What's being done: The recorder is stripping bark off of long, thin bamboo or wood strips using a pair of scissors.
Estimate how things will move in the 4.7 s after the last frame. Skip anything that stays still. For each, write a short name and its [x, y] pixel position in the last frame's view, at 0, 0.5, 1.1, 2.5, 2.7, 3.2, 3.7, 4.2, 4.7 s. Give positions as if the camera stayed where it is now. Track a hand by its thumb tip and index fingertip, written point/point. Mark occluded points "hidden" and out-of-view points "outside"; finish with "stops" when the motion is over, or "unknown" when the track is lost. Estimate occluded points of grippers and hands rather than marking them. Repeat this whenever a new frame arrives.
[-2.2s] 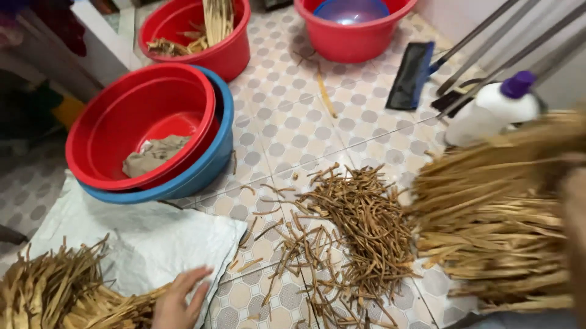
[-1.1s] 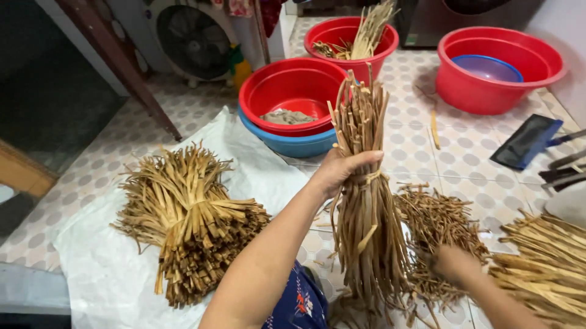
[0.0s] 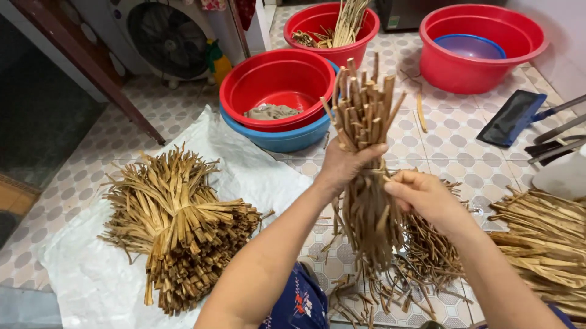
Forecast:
bundle of long dried tan strips: [368, 174] [361, 179] [372, 183] [371, 170] [358, 167] [294, 137] [328, 107] [326, 240] [327, 264]
single tan binding strip: [373, 172] [368, 177] [421, 164] [374, 182] [375, 199] [491, 227] [395, 205] [335, 191] [312, 222]
left hand: [385, 149]/[376, 139] [379, 148]/[372, 139] [382, 183]/[385, 166] [390, 138]/[383, 133] [371, 135]/[366, 125] [295, 105]/[290, 101] [322, 76]/[314, 70] [232, 240]/[242, 238] [262, 235]/[265, 244]
right hand: [393, 182]/[395, 189] [402, 182]/[402, 182] [437, 164]/[434, 166] [383, 191]/[387, 181] [399, 217]/[405, 213] [483, 229]/[479, 234] [346, 250]/[335, 240] [317, 217]/[309, 216] [324, 255]/[317, 257]

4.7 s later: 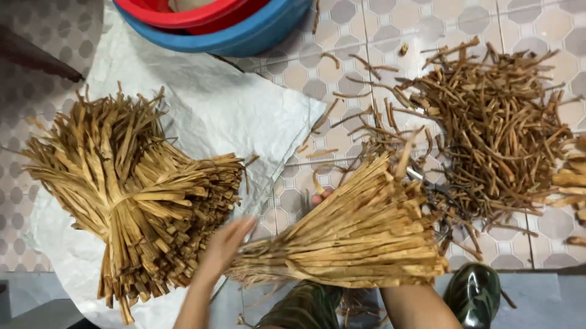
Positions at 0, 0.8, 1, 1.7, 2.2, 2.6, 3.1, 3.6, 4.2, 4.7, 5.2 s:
bundle of long dried tan strips: [343, 236] [334, 196] [338, 196] [332, 201] [321, 201] [320, 199] [305, 193] stops
black-handled scissors: [430, 189] [430, 189] [430, 189] [430, 189] [430, 189] [430, 189] [430, 189] [426, 196] [427, 196] [450, 241] [427, 232]
single tan binding strip: [318, 178] hidden hidden hidden hidden hidden [367, 228] stops
left hand: [249, 224]/[258, 224] [328, 164]/[333, 171] [328, 167]/[329, 174] [341, 199]/[325, 167] [314, 195]/[294, 164] [316, 186]/[309, 175] [336, 184]/[333, 177] [343, 182]/[341, 177] [334, 182]/[336, 178] [349, 191]/[352, 181] [376, 211]/[382, 204]
right hand: [340, 211]/[332, 209] [361, 211]/[357, 214] [353, 195]/[349, 195] [348, 214]/[344, 219] [363, 236]/[362, 229] [365, 228]/[370, 209] [443, 232]/[451, 218] [432, 219]/[442, 205] [436, 214]/[442, 205] [431, 241]/[440, 220] [417, 243]/[412, 245]

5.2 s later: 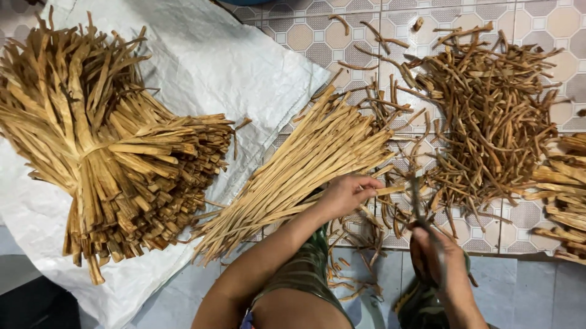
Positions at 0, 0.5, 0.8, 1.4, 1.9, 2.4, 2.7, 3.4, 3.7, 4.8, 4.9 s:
black-handled scissors: [421, 219] [393, 230] [383, 230] [395, 225] [389, 222] [408, 216] [419, 211] [379, 205] [375, 200] [380, 206] [387, 206]
left hand: [374, 195]/[381, 188] [343, 167]/[326, 137] [358, 211]/[353, 172] [346, 189]/[349, 172] [355, 175]/[351, 175] [373, 185]/[373, 185] [370, 186]/[368, 176] [345, 191]/[352, 169] [342, 184]/[346, 170] [344, 166]/[338, 169] [343, 168]/[340, 171]
right hand: [414, 232]/[407, 233] [386, 233]/[387, 231] [376, 230]/[373, 233] [388, 227]/[386, 229] [381, 227]/[386, 213] [396, 225]/[400, 213] [402, 222]/[404, 210] [371, 217]/[381, 193] [371, 212]/[377, 188] [373, 214]/[378, 196] [377, 215]/[384, 196]

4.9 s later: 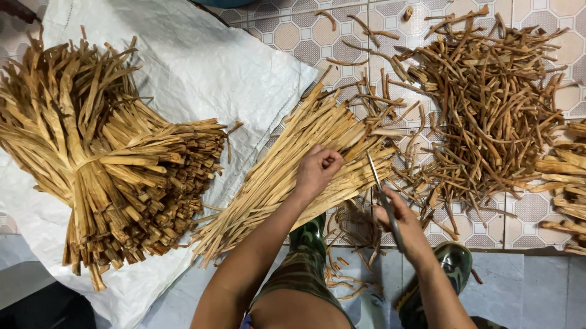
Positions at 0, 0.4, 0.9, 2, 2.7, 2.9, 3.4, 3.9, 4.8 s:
black-handled scissors: [385, 199] [387, 200] [442, 187] [419, 182] [375, 198] [393, 201] [409, 202] [390, 182] [347, 177]
left hand: [341, 162]/[337, 165] [348, 173]/[347, 172] [351, 171]/[352, 171] [344, 185]/[342, 180] [330, 185]/[326, 160] [330, 192]/[330, 171] [331, 177]/[329, 161] [332, 177]/[332, 163] [304, 141]/[301, 141]
right hand: [376, 208]/[383, 189] [379, 211]/[383, 191] [418, 194]/[419, 183] [399, 191]/[403, 175] [377, 204]/[377, 186] [395, 208]/[389, 187] [393, 208]/[398, 186] [381, 185]/[388, 171] [348, 189]/[352, 161]

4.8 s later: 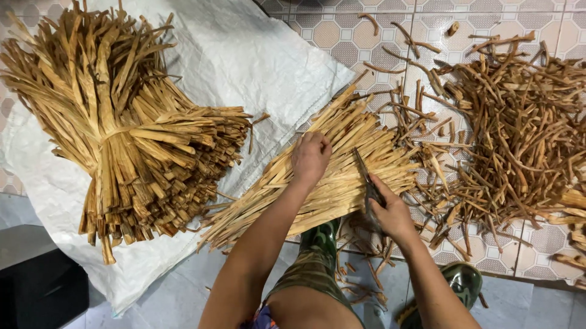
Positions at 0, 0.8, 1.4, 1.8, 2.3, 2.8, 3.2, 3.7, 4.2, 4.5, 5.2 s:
black-handled scissors: [369, 187] [425, 191] [379, 187] [378, 186] [397, 182] [396, 184] [366, 177] [393, 181] [400, 179] [430, 185] [429, 216]
left hand: [329, 147]/[326, 147] [367, 163]/[364, 159] [344, 177]/[332, 149] [329, 152]/[325, 141] [349, 156]/[351, 153] [342, 159]/[329, 134] [330, 152]/[324, 136] [331, 147]/[331, 146] [340, 156]/[343, 155] [336, 148]/[336, 143] [339, 212]/[328, 158]
right hand: [369, 200]/[376, 172] [407, 198]/[415, 182] [374, 200]/[383, 174] [368, 195]/[381, 173] [387, 190]/[395, 171] [386, 183]/[396, 163] [364, 184]/[367, 158] [378, 192]/[389, 167] [389, 190]/[398, 170] [412, 188]/[413, 176] [415, 214]/[429, 205]

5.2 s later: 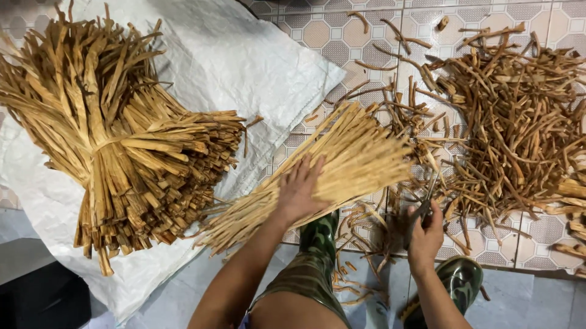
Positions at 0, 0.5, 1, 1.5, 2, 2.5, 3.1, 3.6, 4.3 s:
bundle of long dried tan strips: [314, 178] [315, 183] [311, 178] [311, 178] [311, 178] [312, 165] [312, 169] [312, 168] [305, 178]
black-handled scissors: [423, 210] [381, 200] [386, 204] [397, 198] [439, 192] [430, 203] [425, 212] stops
left hand: [333, 209]/[321, 155] [321, 176]/[315, 155] [351, 166]/[347, 160] [353, 167]/[353, 167] [367, 174]/[358, 145] [322, 171]/[312, 136] [312, 170]/[314, 152] [329, 187]/[297, 135] [305, 181]/[305, 164]
right hand: [410, 208]/[424, 199] [375, 211]/[391, 187] [376, 213]/[388, 192] [386, 208]/[396, 187] [422, 200]/[423, 190] [420, 209]/[430, 200] [417, 160]/[428, 146] [391, 117]/[387, 112] [323, 173]/[325, 169]

